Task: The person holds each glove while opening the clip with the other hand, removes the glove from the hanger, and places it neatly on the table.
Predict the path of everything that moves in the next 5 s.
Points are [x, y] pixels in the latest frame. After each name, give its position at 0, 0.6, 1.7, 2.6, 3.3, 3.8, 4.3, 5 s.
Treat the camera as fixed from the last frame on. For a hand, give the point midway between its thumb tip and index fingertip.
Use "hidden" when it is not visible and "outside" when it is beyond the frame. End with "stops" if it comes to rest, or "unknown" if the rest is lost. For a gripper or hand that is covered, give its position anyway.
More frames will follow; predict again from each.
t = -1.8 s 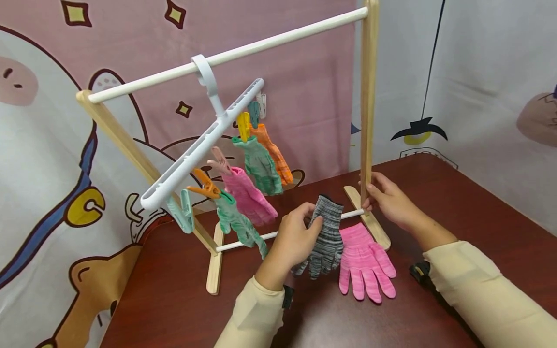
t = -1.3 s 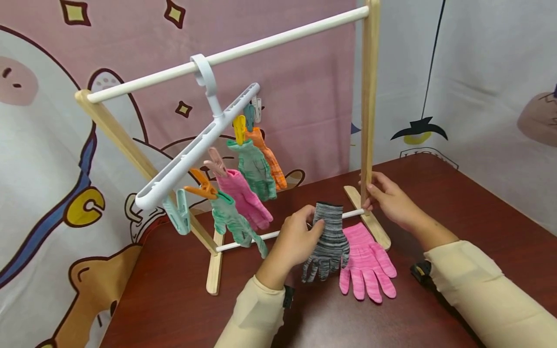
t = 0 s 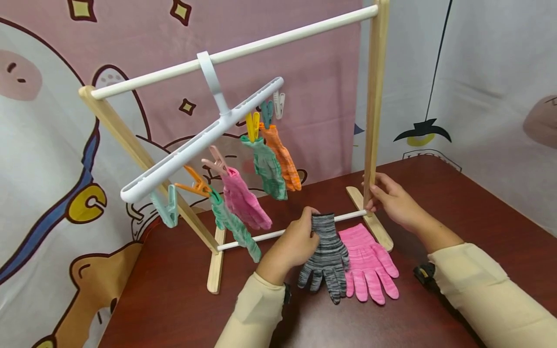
gray striped glove: [327, 255] [326, 268] [325, 273] stops
green knit glove: [233, 225] [233, 225] [233, 225] [233, 225] [233, 225] [233, 225] [202, 231] [212, 239]
left hand: [324, 224] [320, 235] [319, 235] [237, 221] [201, 204] [198, 206] [202, 199] [213, 198]

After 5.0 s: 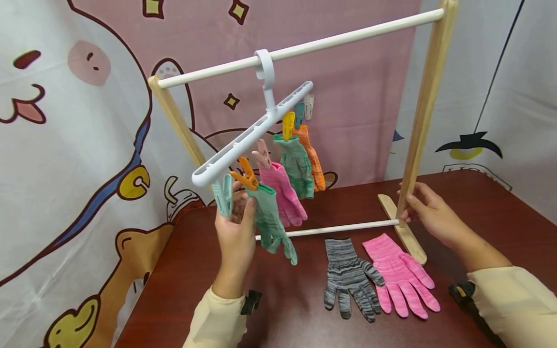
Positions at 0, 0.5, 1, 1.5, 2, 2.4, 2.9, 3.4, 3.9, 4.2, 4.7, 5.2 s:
green knit glove: [271, 221] [292, 219] [292, 222] [296, 224] [293, 227] [295, 230] [296, 236] stops
left hand: [252, 189] [277, 201] [283, 205] [287, 207] [290, 206] [292, 207] [294, 211] [295, 211] [296, 212] [301, 215] [294, 225] [298, 219]
right hand: [410, 191] [410, 192] [409, 191] [419, 185] [412, 190] [347, 191] [288, 175] [272, 170] [274, 170] [276, 169] [282, 168] [391, 154]

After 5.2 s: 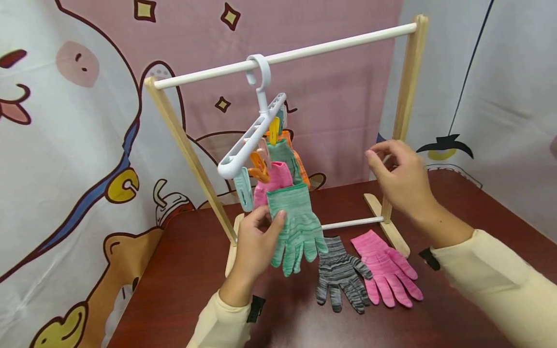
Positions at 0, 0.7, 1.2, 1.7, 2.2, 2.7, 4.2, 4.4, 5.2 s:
green knit glove: [296, 227] [296, 225] [300, 225] [302, 234] [304, 256] [300, 261] [296, 286] stops
left hand: [291, 216] [289, 216] [289, 219] [291, 216] [300, 231] [296, 233] [284, 271] [286, 258] [261, 199]
right hand: [376, 153] [401, 178] [395, 183] stops

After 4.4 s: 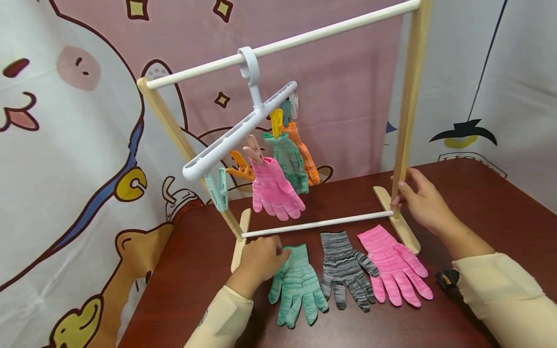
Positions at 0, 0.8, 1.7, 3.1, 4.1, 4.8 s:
pink knit glove: [275, 189] [275, 189] [279, 193] [286, 202] [284, 207] [285, 207]
left hand: [290, 255] [261, 197] [273, 185] [284, 197] [287, 192] [289, 189]
right hand: [404, 176] [405, 177] [404, 178] [399, 172] [277, 140] [268, 143]

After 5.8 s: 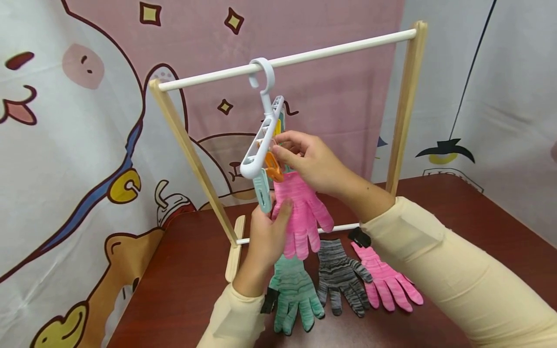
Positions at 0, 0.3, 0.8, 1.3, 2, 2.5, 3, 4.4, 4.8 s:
pink knit glove: [299, 212] [299, 211] [298, 208] [303, 209] [298, 207] [266, 238] [249, 274] [213, 263] [215, 260]
left hand: [295, 205] [297, 201] [296, 200] [297, 199] [285, 204] [256, 229] [243, 259] [210, 253] [212, 250]
right hand: [276, 148] [282, 148] [378, 133] [413, 167] [396, 179] stops

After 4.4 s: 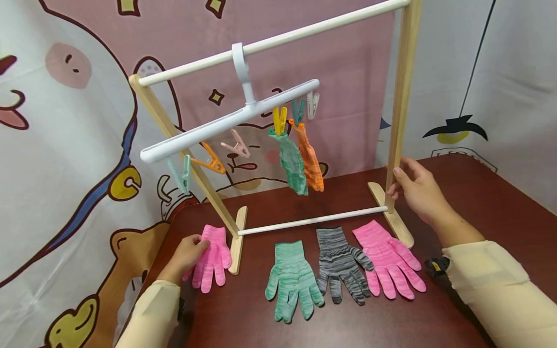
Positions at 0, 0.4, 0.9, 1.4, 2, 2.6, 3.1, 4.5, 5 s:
pink knit glove: [211, 256] [214, 253] [217, 245] [219, 244] [215, 245] stops
green knit glove: [292, 162] [292, 162] [292, 162] [292, 162] [292, 162] [292, 162] [292, 162] [287, 165] [280, 174]
left hand: [213, 245] [215, 242] [218, 236] [221, 234] [216, 218] [275, 203] [291, 161] [291, 170] [290, 179]

